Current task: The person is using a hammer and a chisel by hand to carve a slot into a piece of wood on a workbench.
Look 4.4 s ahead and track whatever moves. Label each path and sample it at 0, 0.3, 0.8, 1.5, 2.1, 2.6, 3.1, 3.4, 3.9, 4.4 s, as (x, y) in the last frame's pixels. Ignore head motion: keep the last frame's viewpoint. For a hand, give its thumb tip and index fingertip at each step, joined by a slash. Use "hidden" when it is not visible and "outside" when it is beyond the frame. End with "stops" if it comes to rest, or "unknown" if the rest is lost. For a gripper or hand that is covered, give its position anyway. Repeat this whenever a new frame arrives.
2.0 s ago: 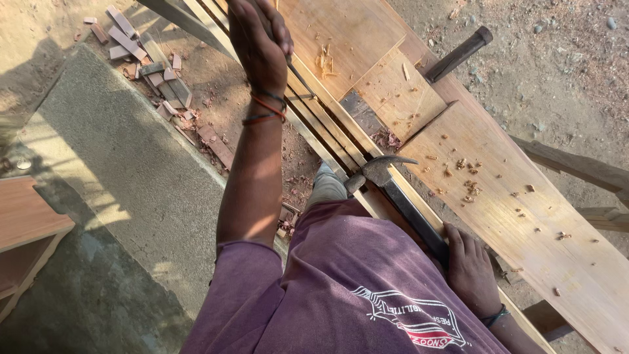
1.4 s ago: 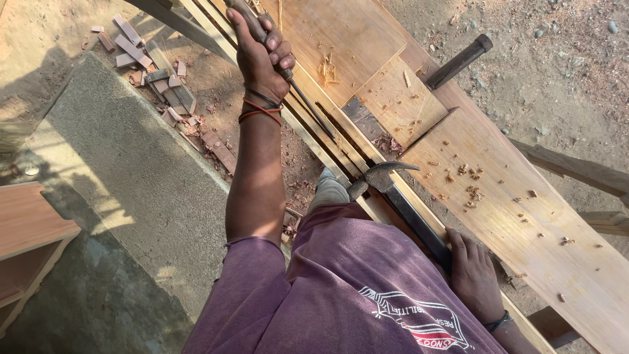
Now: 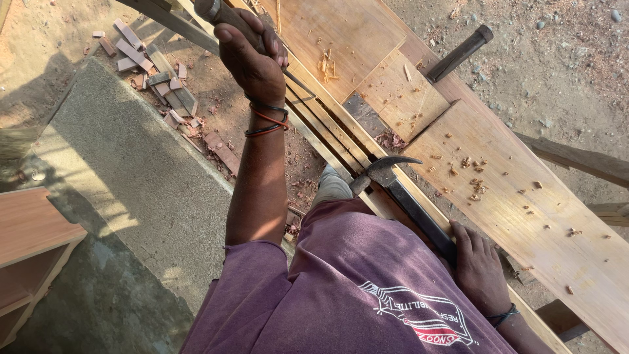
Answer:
claw hammer with black handle: (407, 203) (407, 203) (418, 197) (360, 5) (308, 4) (321, 53) (329, 62) (311, 0) (324, 56) (333, 63)
wooden-handled chisel: (260, 49) (264, 47) (260, 54) (286, 59) (281, 61) (287, 70) (291, 75) (287, 60) (286, 69) (292, 72)
left hand: (216, 39)/(256, 28) (220, 32)/(262, 25) (248, 25)/(262, 37) (300, 31)/(301, 41) (292, 38)/(296, 48) (301, 45)/(292, 33) (304, 48)/(301, 45) (303, 40)/(303, 48) (298, 53)/(289, 54) (308, 49)/(300, 64)
right hand: (438, 256)/(456, 222) (435, 255)/(453, 220) (447, 236)/(463, 217) (440, 123)/(470, 23) (424, 143)/(449, 25) (400, 138)/(378, 72) (400, 135)/(379, 74) (408, 132)/(415, 42) (395, 137)/(381, 72) (399, 134)/(381, 79)

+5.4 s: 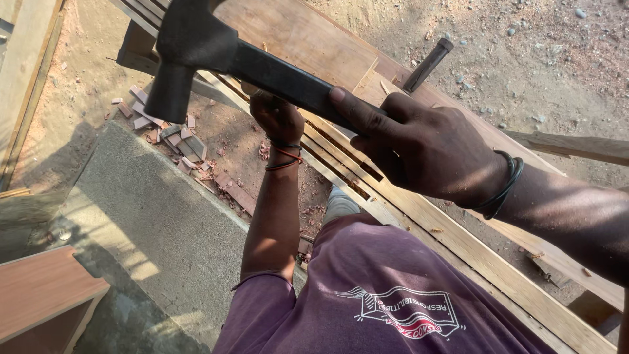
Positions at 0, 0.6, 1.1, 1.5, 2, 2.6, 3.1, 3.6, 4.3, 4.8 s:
claw hammer with black handle: (280, 79) (345, 78) (459, 137) (469, 151) (469, 153) (471, 152) (471, 152) (470, 152) (369, 26) (299, 84)
wooden-handled chisel: (270, 101) (305, 135) (257, 82) (257, 86) (244, 91) (245, 89) (244, 89) (249, 94) (262, 96) (269, 96)
left hand: (283, 91)/(283, 92) (316, 129)/(313, 121) (216, 56)/(245, 61) (211, 64)/(245, 63) (209, 82)/(245, 76) (212, 83)/(250, 79) (213, 82)/(249, 80) (223, 93)/(254, 77) (255, 102)/(269, 84) (260, 97)/(267, 73)
right hand: (359, 151)/(340, 98) (393, 150)/(390, 96) (472, 187)/(482, 153) (474, 194)/(487, 167) (474, 196)/(487, 165) (475, 196)/(490, 166) (474, 196)/(488, 165) (474, 196)/(489, 165) (409, 123)/(430, 44) (366, 139)/(332, 91)

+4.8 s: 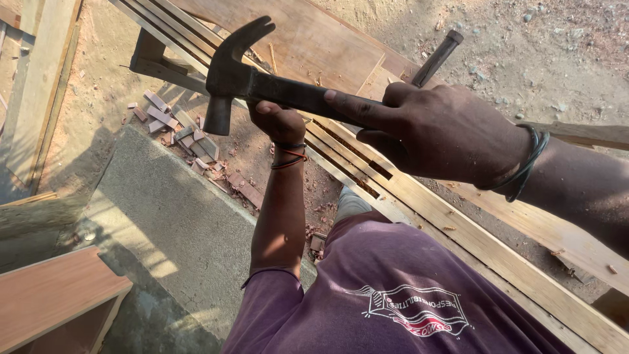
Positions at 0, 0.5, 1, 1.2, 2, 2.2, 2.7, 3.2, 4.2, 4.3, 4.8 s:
claw hammer with black handle: (295, 94) (293, 101) (244, 7) (297, 103) (301, 89) (241, 56) (269, 102) (293, 106) (469, 154) (468, 155) (469, 161)
wooden-handled chisel: (270, 105) (274, 113) (269, 107) (273, 111) (274, 105) (272, 109) (278, 125) (272, 118) (250, 96) (253, 96) (264, 110)
left hand: (262, 107)/(269, 82) (261, 113)/(268, 86) (261, 115)/(277, 97) (265, 119)/(262, 86) (265, 114)/(285, 95) (264, 114)/(264, 77) (268, 116)/(278, 94) (270, 117)/(274, 88) (211, 81)/(240, 82) (211, 79)/(240, 79) (213, 87)/(246, 86)
right hand: (364, 144)/(328, 99) (361, 144)/(316, 98) (341, 141)/(339, 59) (359, 157)/(325, 110) (364, 151)/(335, 96) (351, 154)/(333, 89) (352, 168)/(327, 114) (358, 163)/(332, 117) (480, 199)/(492, 169) stops

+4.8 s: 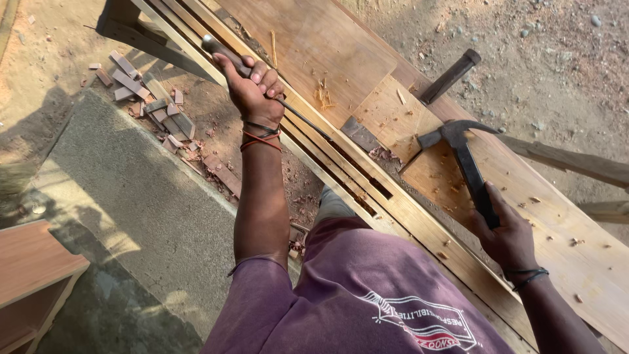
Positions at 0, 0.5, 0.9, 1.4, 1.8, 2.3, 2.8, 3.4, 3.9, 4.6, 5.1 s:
claw hammer with black handle: (470, 172) (476, 174) (477, 174) (477, 175) (478, 175) (479, 163) (402, 57) (324, 75) (323, 91) (324, 102) (334, 95)
wooden-handled chisel: (265, 88) (245, 77) (246, 77) (249, 77) (246, 85) (267, 82) (273, 87) (276, 80) (286, 92) (286, 100) (290, 96)
left hand: (211, 53)/(248, 58) (203, 60)/(241, 57) (206, 63)/(244, 59) (210, 65)/(248, 61) (203, 77)/(240, 69) (255, 91)/(280, 71) (266, 97)/(283, 73) (272, 84)/(291, 79) (281, 91)/(292, 68) (272, 87)/(285, 64) (282, 90)/(299, 79)
right hand: (471, 214)/(489, 182) (477, 211)/(491, 182) (479, 210)/(491, 183) (479, 209)/(490, 183) (480, 210)/(491, 184) (484, 203)/(497, 178) (434, 153)/(467, 80) (394, 158)/(375, 88) (389, 156)/(365, 103) (379, 165)/(358, 106) (383, 158)/(364, 100)

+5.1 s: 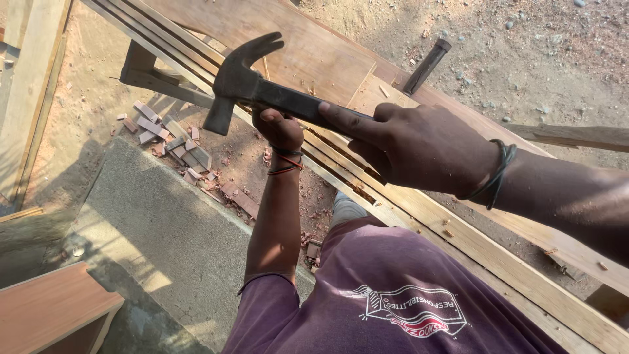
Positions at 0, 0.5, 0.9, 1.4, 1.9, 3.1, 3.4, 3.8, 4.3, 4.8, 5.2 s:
claw hammer with black handle: (297, 104) (293, 104) (300, 109) (444, 111) (543, 180) (554, 196) (554, 196) (554, 195) (554, 192) (404, 97) (258, 96)
wooden-handled chisel: (275, 115) (274, 117) (275, 118) (254, 96) (250, 92) (239, 103) (241, 103) (240, 102) (242, 106) (258, 110) (259, 114)
left hand: (265, 111)/(283, 100) (266, 116)/(282, 94) (265, 118)/(275, 95) (233, 90)/(257, 84) (210, 75)/(244, 76) (205, 102)/(240, 90) (206, 102)/(242, 89) (204, 101)/(240, 89) (212, 109)/(246, 92) (247, 121)/(263, 102) (253, 125)/(256, 92)
right hand: (352, 152)/(322, 104) (352, 158)/(324, 106) (357, 163)/(331, 116) (459, 162)/(461, 123) (538, 218)/(564, 196) (547, 235)/(572, 222) (547, 234)/(572, 222) (546, 234)/(572, 222) (549, 230)/(572, 220) (432, 158)/(441, 101) (323, 152)/(289, 87)

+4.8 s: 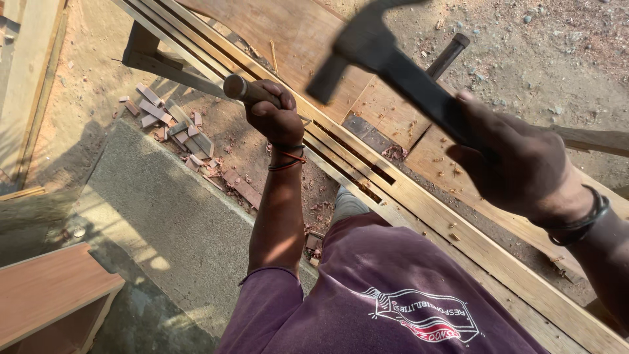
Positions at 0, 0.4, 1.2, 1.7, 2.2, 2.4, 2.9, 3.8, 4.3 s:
claw hammer with black handle: (423, 93) (272, 87) (289, 102) (271, 72) (221, 61) (299, 103) (298, 102) (551, 197) (551, 203)
wooden-handled chisel: (266, 100) (268, 104) (269, 112) (267, 103) (273, 114) (275, 118) (275, 115) (267, 94) (241, 92)
left hand: (255, 112)/(272, 92) (261, 116)/(265, 81) (259, 111)/(273, 83) (260, 105)/(268, 64) (283, 95)/(278, 91) (262, 113)/(285, 95) (261, 109)/(278, 87) (210, 68)/(248, 70) (198, 89)/(234, 75)
right hand: (447, 159)/(462, 99) (337, 150)/(305, 80) (352, 146)/(315, 104) (340, 147)/(325, 73) (338, 167)/(323, 91) (353, 154)/(322, 103) (351, 156)/(325, 106) (552, 234)/(579, 227) (546, 240)/(574, 243)

